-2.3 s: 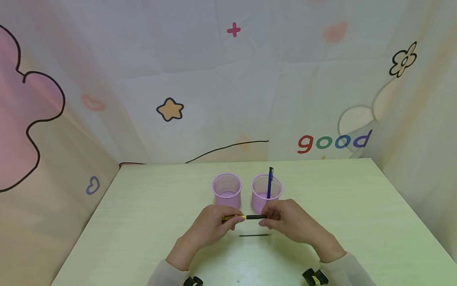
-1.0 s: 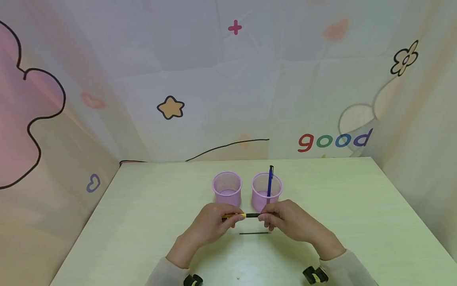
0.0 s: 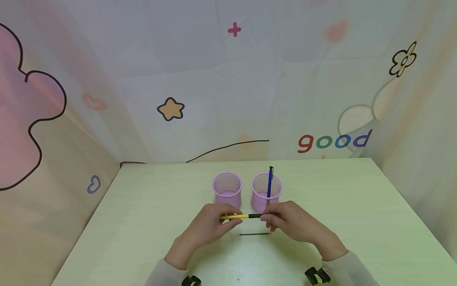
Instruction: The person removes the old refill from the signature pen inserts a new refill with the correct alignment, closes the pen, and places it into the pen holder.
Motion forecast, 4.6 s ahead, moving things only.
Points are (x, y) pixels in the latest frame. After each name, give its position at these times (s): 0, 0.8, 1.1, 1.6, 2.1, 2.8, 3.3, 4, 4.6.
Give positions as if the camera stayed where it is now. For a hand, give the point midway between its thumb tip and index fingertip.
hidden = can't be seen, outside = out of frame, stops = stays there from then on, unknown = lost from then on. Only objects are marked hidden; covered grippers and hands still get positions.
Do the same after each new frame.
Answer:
yellow and black pen: (244, 216) (244, 213) (244, 211) (244, 208) (246, 207) (246, 205) (250, 205) (255, 203) (267, 200)
left hand: (243, 215) (238, 210) (237, 209) (236, 206) (239, 204) (244, 200) (252, 197) (258, 191) (254, 186)
right hand: (264, 216) (265, 215) (264, 214) (264, 209) (258, 208) (252, 210) (250, 212) (254, 205) (264, 201)

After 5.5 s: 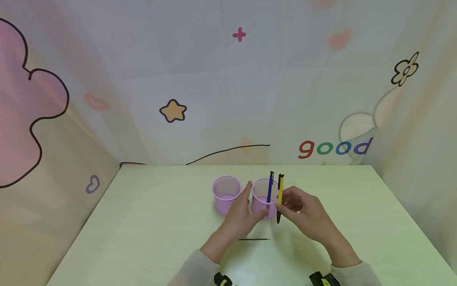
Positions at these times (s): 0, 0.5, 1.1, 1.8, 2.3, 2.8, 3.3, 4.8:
yellow and black pen: (280, 199) (283, 197) (285, 193) (284, 179) (278, 172) (269, 175) (266, 183) (266, 192)
right hand: (277, 199) (279, 195) (285, 180) (284, 164) (277, 158) (268, 160) (265, 164) (262, 174)

